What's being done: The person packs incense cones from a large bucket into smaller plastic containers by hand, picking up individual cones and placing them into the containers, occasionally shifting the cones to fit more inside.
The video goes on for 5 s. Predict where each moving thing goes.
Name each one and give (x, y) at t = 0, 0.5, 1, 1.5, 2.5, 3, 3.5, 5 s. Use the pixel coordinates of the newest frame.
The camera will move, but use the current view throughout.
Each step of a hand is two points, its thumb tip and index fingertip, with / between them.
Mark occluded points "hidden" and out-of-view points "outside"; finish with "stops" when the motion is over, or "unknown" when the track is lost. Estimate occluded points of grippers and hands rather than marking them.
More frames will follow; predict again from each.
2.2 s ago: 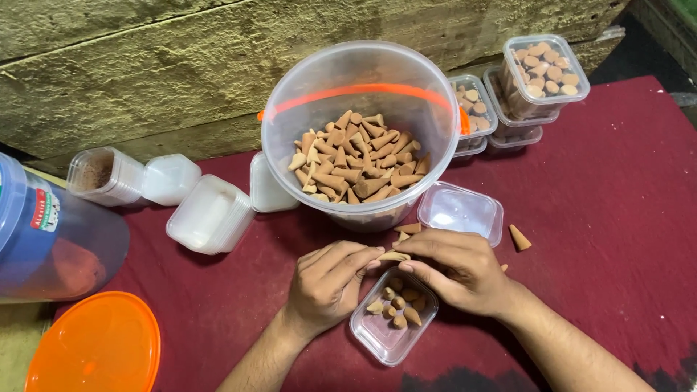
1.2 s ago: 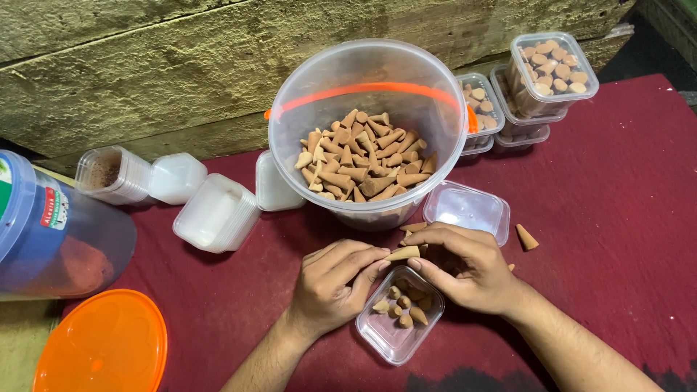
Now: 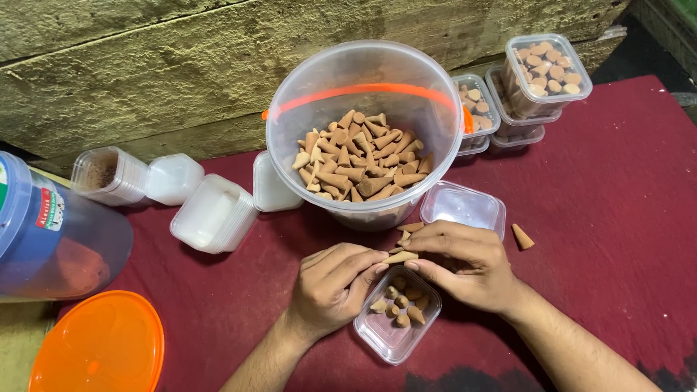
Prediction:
pale incense cone: (402, 258) (402, 258) (403, 272) (402, 280) hidden hidden hidden hidden
pale incense cone: hidden hidden (410, 240) (410, 240) (379, 244) (379, 244) (378, 242) (392, 255)
tan incense cone: (379, 306) (379, 306) (379, 306) (379, 306) (379, 306) hidden hidden (406, 256)
left hand: (379, 266)/(381, 257) (373, 265)/(379, 254) (381, 269)/(394, 253) (386, 279)/(396, 267) (371, 253)/(368, 241) (373, 253)/(372, 241) (374, 258)/(372, 248) (383, 266)/(384, 246)
right hand: (414, 271)/(407, 252) (415, 272)/(411, 248) (407, 293)/(411, 274) (414, 292)/(410, 283) (392, 313)/(394, 304) (372, 316)/(377, 309) (377, 317)/(376, 311) (416, 255)/(410, 245)

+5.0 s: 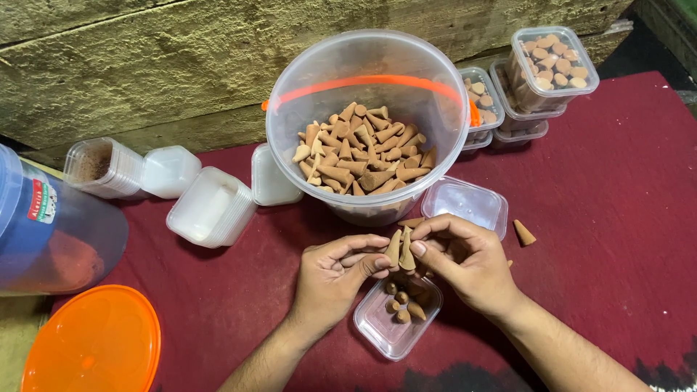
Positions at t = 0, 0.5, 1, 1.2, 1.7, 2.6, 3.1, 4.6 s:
pale incense cone: (393, 250) (394, 252) (382, 248) (368, 238) (369, 237) (387, 260) hidden hidden
tan incense cone: (407, 253) (406, 254) (410, 264) (391, 298) (381, 297) (384, 299) hidden hidden
left hand: (384, 262)/(385, 242) (384, 265)/(386, 244) (380, 262)/(380, 236) (369, 252)/(366, 224) (369, 253)/(367, 229) (381, 264)/(384, 251) (363, 247)/(367, 230) (370, 240)/(371, 233)
right hand: (417, 251)/(412, 241) (415, 253)/(410, 242) (420, 260)/(416, 238) (404, 297)/(401, 288) (394, 311)/(389, 305) (393, 291)/(400, 271) (395, 303)/(388, 292) (440, 277)/(449, 259)

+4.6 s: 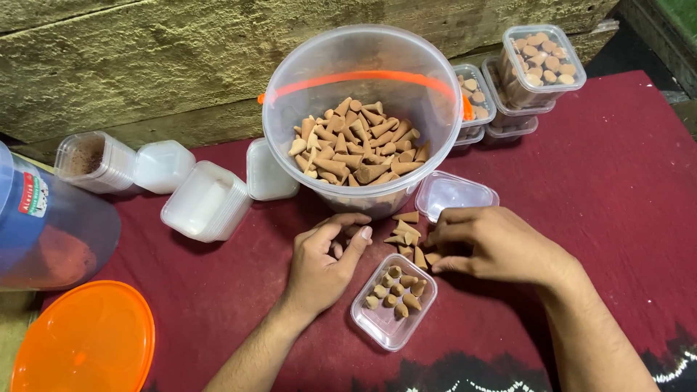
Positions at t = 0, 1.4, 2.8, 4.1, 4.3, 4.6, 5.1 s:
tan incense cone: (395, 240) (395, 240) (391, 237) (392, 316) (393, 319) (394, 322) hidden
left hand: (366, 233)/(367, 226) (368, 238)/(370, 222) (375, 236)/(381, 231) (376, 317)/(395, 319) (377, 320)/(395, 322) (386, 324)/(395, 323) (392, 330)/(398, 323)
right hand: (435, 268)/(443, 251) (399, 324)/(389, 319) (405, 245)/(394, 235) (417, 247)/(412, 227) (418, 247)/(411, 227) (420, 246)/(417, 229) (422, 245)/(420, 229)

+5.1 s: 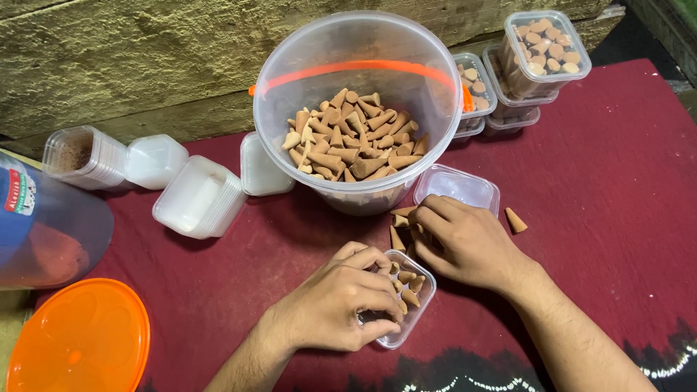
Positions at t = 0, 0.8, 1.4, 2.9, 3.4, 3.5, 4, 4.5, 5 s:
brown incense cone: (413, 223) (373, 315) (363, 311) (364, 310) hidden hidden hidden hidden hidden
pale incense cone: (422, 238) (422, 238) (422, 238) (425, 234) (424, 221) (421, 219) (379, 319) (374, 319) hidden
left hand: (391, 328)/(397, 320) (357, 237)/(355, 223) (366, 246)/(362, 225) (367, 242)/(366, 234) (366, 282)/(383, 256) (365, 283)/(384, 256) (368, 277)/(383, 254) (370, 274)/(381, 255) (373, 273)/(381, 254)
right hand: (422, 240)/(420, 224) (390, 326)/(380, 317) (377, 324)/(366, 315) (431, 250)/(437, 239) (438, 231)/(441, 219) (433, 231)/(425, 216) (404, 324)/(393, 321) (398, 330)/(378, 324) (395, 339)/(378, 330)

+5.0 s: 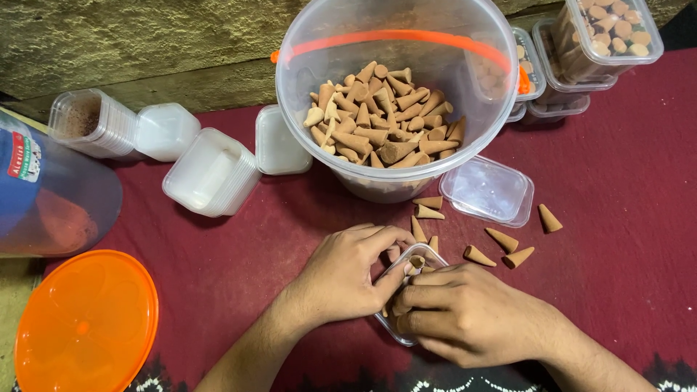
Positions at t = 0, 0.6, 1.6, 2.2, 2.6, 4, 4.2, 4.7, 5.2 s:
orange-brown incense cone: (550, 219) (550, 219) (547, 214) (488, 245) (419, 268) (426, 275) (426, 275) hidden hidden
brown incense cone: (478, 256) (478, 256) (478, 256) (478, 256) (478, 256) (478, 256) (478, 256) (477, 245) (443, 288)
left hand: (401, 269)/(410, 249) (401, 269)/(410, 247) (397, 270)/(410, 251) (402, 269)/(408, 249) (399, 267)/(406, 248) (402, 272)/(405, 254) (405, 276)/(408, 255) (421, 281)/(411, 257) (407, 271)/(407, 260)
right hand: (424, 342)/(405, 331) (412, 339)/(397, 324) (542, 233)/(573, 204) (505, 262)/(496, 252) (440, 287)/(430, 275) (490, 241)/(482, 218) (499, 242)/(493, 221) (482, 259)/(482, 245) (451, 300)/(443, 288)

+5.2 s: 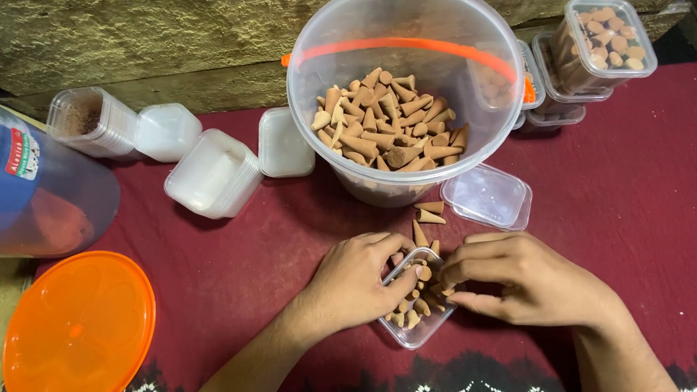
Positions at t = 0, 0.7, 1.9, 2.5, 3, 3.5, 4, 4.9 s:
brown incense cone: (448, 291) (435, 282) hidden hidden hidden hidden hidden hidden
brown incense cone: hidden hidden (478, 263) (448, 276) stops
left hand: (412, 274)/(411, 263) (414, 275)/(409, 263) (446, 316)/(447, 280) (445, 320)/(436, 274) (444, 319)/(431, 278) (446, 315)/(437, 281) (445, 308)/(435, 274) (408, 246)/(407, 233)
right hand: (456, 303)/(448, 291) (457, 298)/(449, 295) (489, 276)/(475, 265) (470, 297)/(456, 281) (466, 302)/(465, 291) (463, 294)/(458, 287) (464, 295)/(466, 292) (460, 266)/(439, 242)

